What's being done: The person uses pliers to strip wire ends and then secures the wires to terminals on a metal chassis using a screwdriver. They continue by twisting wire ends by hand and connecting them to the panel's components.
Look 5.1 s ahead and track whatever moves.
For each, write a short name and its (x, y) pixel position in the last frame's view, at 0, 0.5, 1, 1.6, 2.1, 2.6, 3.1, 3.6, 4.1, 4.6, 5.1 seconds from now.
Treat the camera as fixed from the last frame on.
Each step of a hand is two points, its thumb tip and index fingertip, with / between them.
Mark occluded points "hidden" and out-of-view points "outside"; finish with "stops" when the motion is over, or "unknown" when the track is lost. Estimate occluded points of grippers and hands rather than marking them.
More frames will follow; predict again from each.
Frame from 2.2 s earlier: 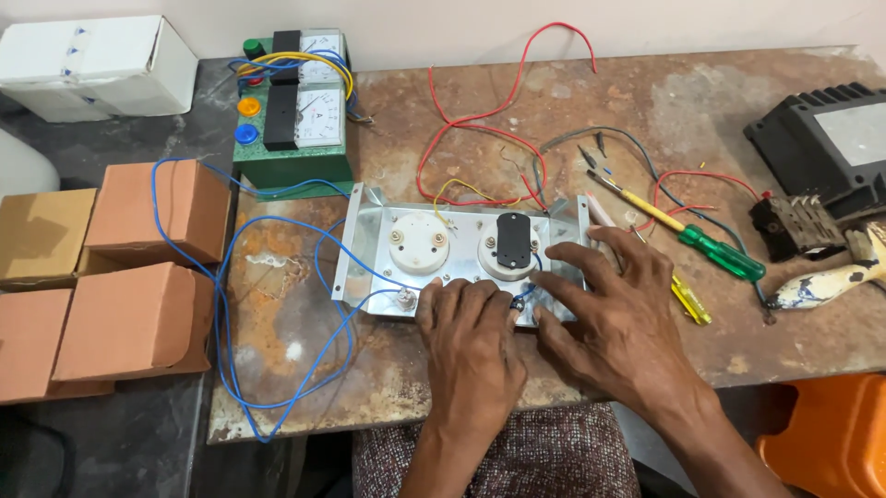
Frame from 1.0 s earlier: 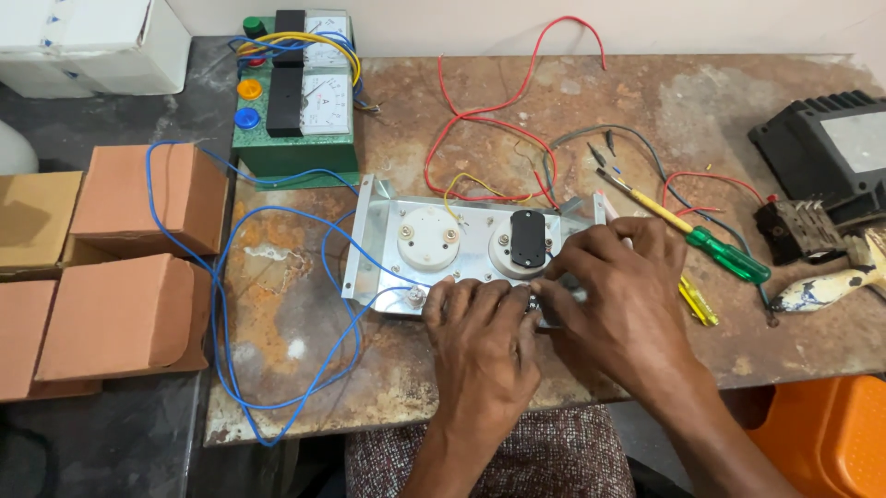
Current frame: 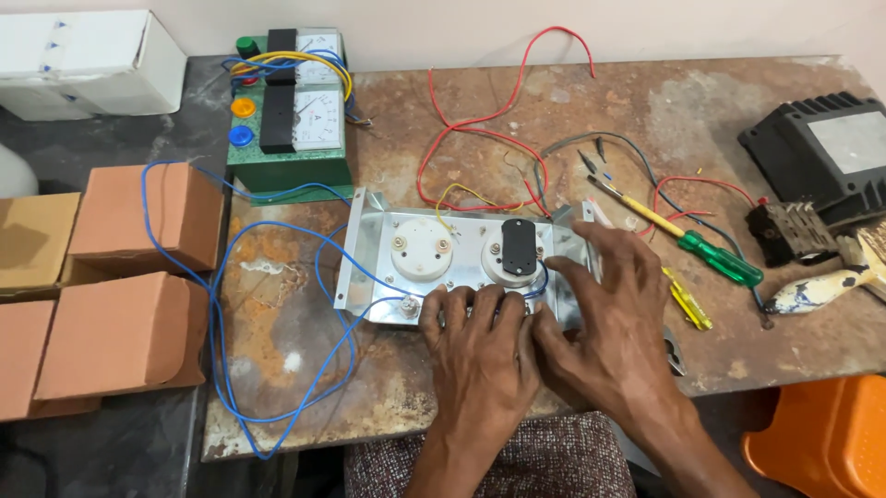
metal chassis with round meters and attached wires: (468, 263) (467, 266) (470, 271) (467, 279) (467, 296) (463, 297) (460, 293) (458, 291) (465, 295) (471, 289) (458, 301)
pink-handled pliers: (640, 284) (640, 284) (640, 284) (640, 284) (640, 284) (640, 284) (640, 284) (640, 284) (638, 291) (648, 275) (626, 256)
left hand: (531, 323)/(519, 306) (527, 325)/(517, 301) (484, 327)/(472, 290) (448, 354)/(442, 304) (451, 373)/(429, 338) (475, 372)/(463, 322) (477, 366)/(468, 322) (475, 370)/(467, 321) (493, 317)/(489, 269) (485, 288)/(490, 260) (477, 308)/(484, 280)
right hand: (543, 314)/(551, 264) (551, 324)/(542, 277) (555, 335)/(601, 256) (568, 324)/(595, 257) (576, 320)/(583, 251) (520, 360)/(506, 325) (516, 336)/(510, 313) (544, 326)/(531, 302) (612, 307)/(612, 287) (639, 270)/(632, 248) (590, 264)/(602, 237)

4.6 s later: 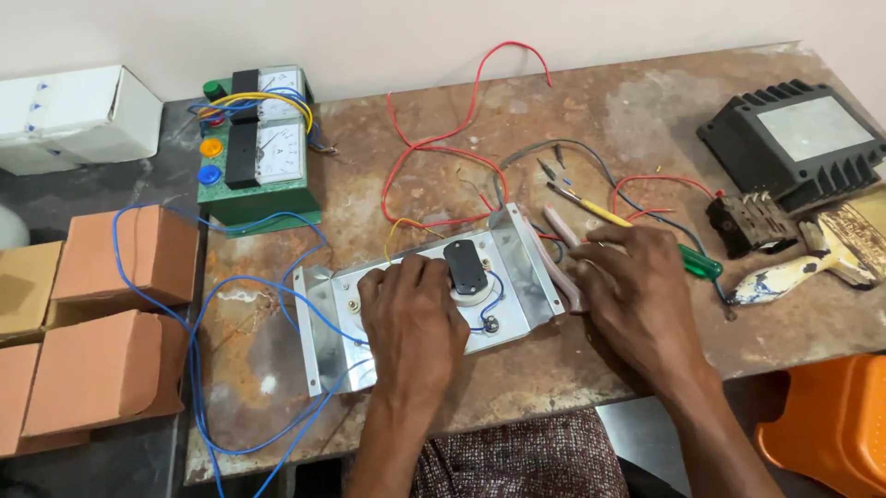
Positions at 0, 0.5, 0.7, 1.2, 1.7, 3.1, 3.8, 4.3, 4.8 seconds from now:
metal chassis with round meters and attached wires: (429, 302) (416, 313) (414, 315) (415, 317) (411, 318) stops
pink-handled pliers: (581, 277) (569, 260) (572, 262) (587, 253) (581, 261) (596, 270) stops
green-handled screwdriver with yellow shaft: (640, 234) (640, 234) (640, 234) (640, 234) (640, 234) (636, 227) (627, 218) (630, 213) (621, 216)
left hand: (443, 299)/(446, 272) (436, 319)/(439, 292) (430, 321)/(436, 294) (427, 315)/(435, 282) (423, 318)/(431, 294) (426, 321)/(431, 293) (423, 326)/(427, 281) (413, 366)/(412, 320) (421, 381)/(423, 344)
right hand: (591, 272)/(582, 251) (547, 269)/(558, 243) (548, 267)/(556, 242) (568, 242)/(577, 213) (543, 257)/(549, 247) (640, 245)/(639, 231) (618, 231)/(616, 220) stops

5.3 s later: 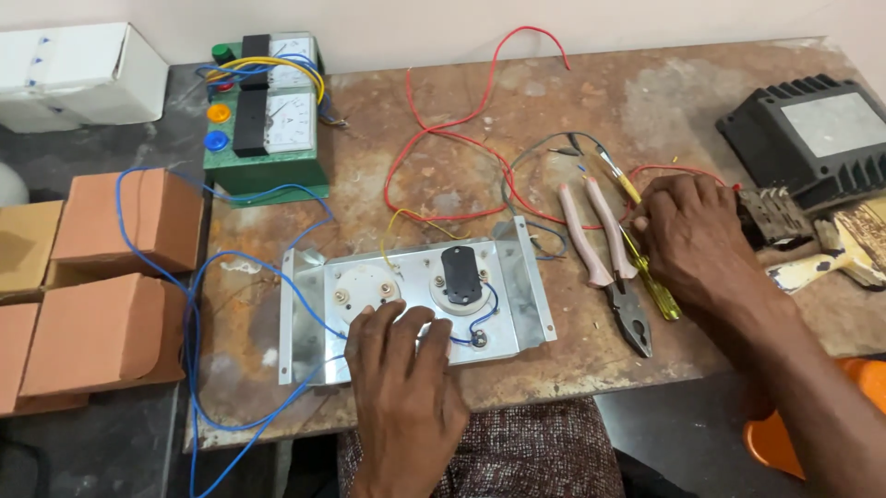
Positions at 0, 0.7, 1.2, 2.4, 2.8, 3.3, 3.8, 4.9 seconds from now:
green-handled screwdriver with yellow shaft: (645, 212) (663, 230) (676, 243) stops
short red wire: hidden (646, 223) (550, 272) (435, 308) (427, 314) (428, 320) (433, 320) (440, 313)
left hand: (445, 367)/(442, 328) (487, 361)/(496, 315) (519, 317)/(523, 301) (438, 356)/(429, 351) (434, 370)/(419, 354) (439, 373)/(428, 356) (437, 378)/(428, 359) (465, 381)/(433, 359)
right hand: (639, 223)/(648, 205) (651, 196)/(634, 174) (568, 254)/(551, 220) (449, 270)/(452, 251) (439, 278)/(438, 254) stops

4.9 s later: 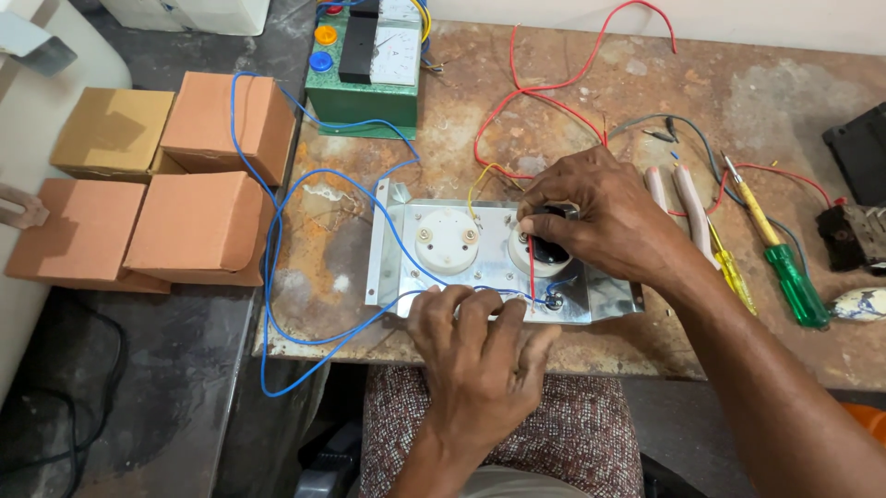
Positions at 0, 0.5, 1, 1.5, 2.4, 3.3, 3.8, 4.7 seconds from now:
short red wire: (532, 266) (523, 268) (509, 256) (509, 247) (608, 290) (539, 290) (522, 283) (471, 146)
medium-length red wire: (757, 166) (757, 166) (757, 166) (757, 166) (757, 166) (757, 166) (728, 171) (418, 105)
left hand: (550, 334)/(521, 307) (512, 318)/(502, 304) (475, 301)/(466, 289) (450, 277)/(445, 265) (538, 299)/(539, 310) (536, 264)/(560, 271) (516, 257)/(541, 263) (479, 105)/(493, 105)
right hand: (527, 230)/(528, 208) (529, 230)/(528, 211) (539, 221)/(545, 203) (560, 222)/(558, 215) (675, 278)/(673, 264) (669, 194)/(667, 182) (621, 131)/(624, 127) (665, 83)/(648, 59)

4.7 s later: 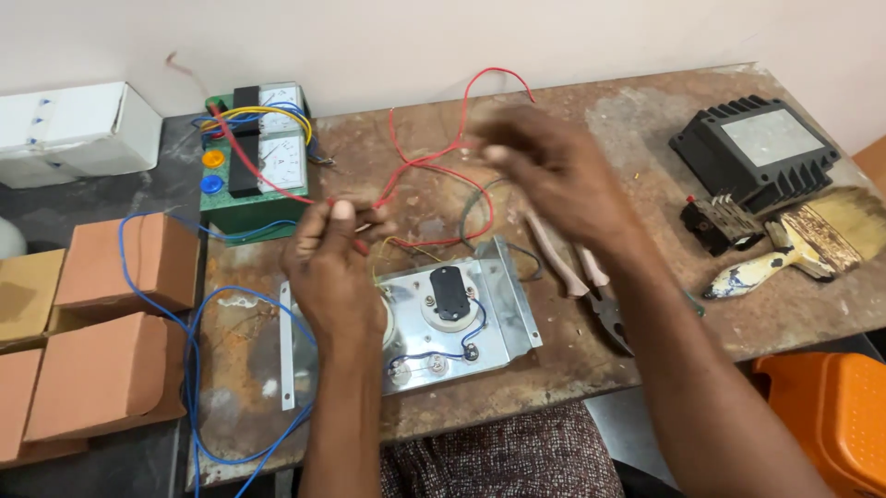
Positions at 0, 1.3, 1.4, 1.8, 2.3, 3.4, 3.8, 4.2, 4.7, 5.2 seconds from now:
short red wire: (346, 238) (327, 242) (330, 242) (338, 241) (347, 232) (363, 304) (369, 331) (427, 400) (399, 384) (428, 379)
medium-length red wire: (307, 201) (285, 211) (287, 212) (366, 218) (423, 193) (464, 127) (389, 201) (391, 236) (399, 233) (391, 244)
left hand: (343, 201)/(356, 198) (308, 213)/(333, 217) (311, 212)/(334, 216) (325, 207)/(349, 208) (353, 210)/(369, 209) (334, 283)/(366, 311) (371, 334)/(379, 339) (441, 390)/(446, 386) (407, 378)/(414, 375) (426, 379)/(438, 368)
right hand: (491, 152)/(476, 133) (530, 215)/(512, 208) (525, 224)/(519, 207) (526, 218)/(527, 216) (562, 183)/(565, 203) (579, 192)/(577, 184) (474, 301)/(476, 286) (464, 344)/(459, 325) (471, 343)/(472, 325) (456, 369)/(455, 348)

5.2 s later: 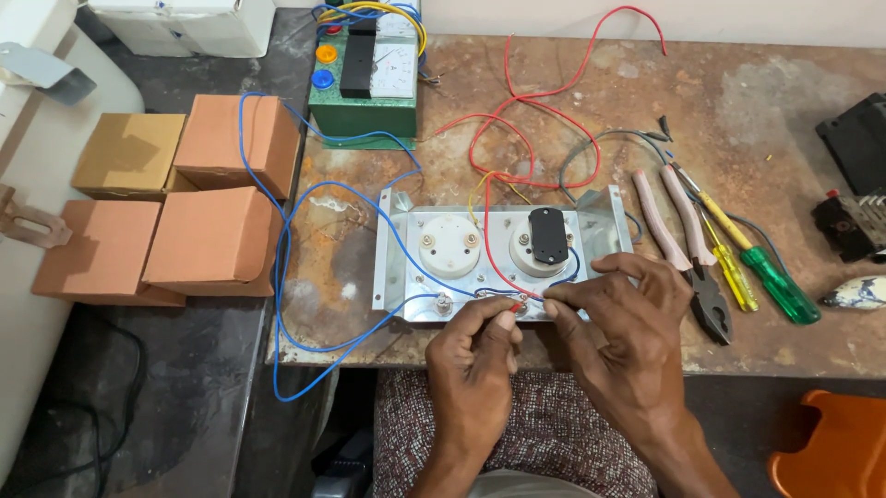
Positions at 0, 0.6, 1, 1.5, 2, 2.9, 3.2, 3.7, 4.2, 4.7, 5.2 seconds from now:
short red wire: (511, 315) (533, 312) (535, 309) (535, 307) (519, 326) (493, 297) (501, 295) (508, 275) (559, 318) (565, 299) (581, 304)
medium-length red wire: (490, 177) (498, 174) (495, 174) (499, 173) (501, 166) (498, 187) (506, 185) (516, 173) (520, 170) (530, 169) (523, 175)
left hand: (511, 315)/(522, 308) (533, 313)/(544, 299) (531, 308)/(542, 305) (530, 309)/(543, 301) (510, 292)/(516, 289) (492, 280)/(497, 256) (501, 281)/(510, 257) (510, 278)/(518, 257) (558, 325)/(563, 311) (584, 322)/(563, 258) (579, 310)/(585, 293)
right hand: (550, 310)/(554, 290) (554, 312)/(567, 282) (557, 311)/(581, 251) (558, 311)/(576, 252) (575, 295)/(600, 242) (567, 327)/(573, 283) (570, 331)/(571, 297) (571, 320)/(579, 301) (584, 318)/(587, 294) (596, 319)/(595, 299) (603, 315)/(598, 294)

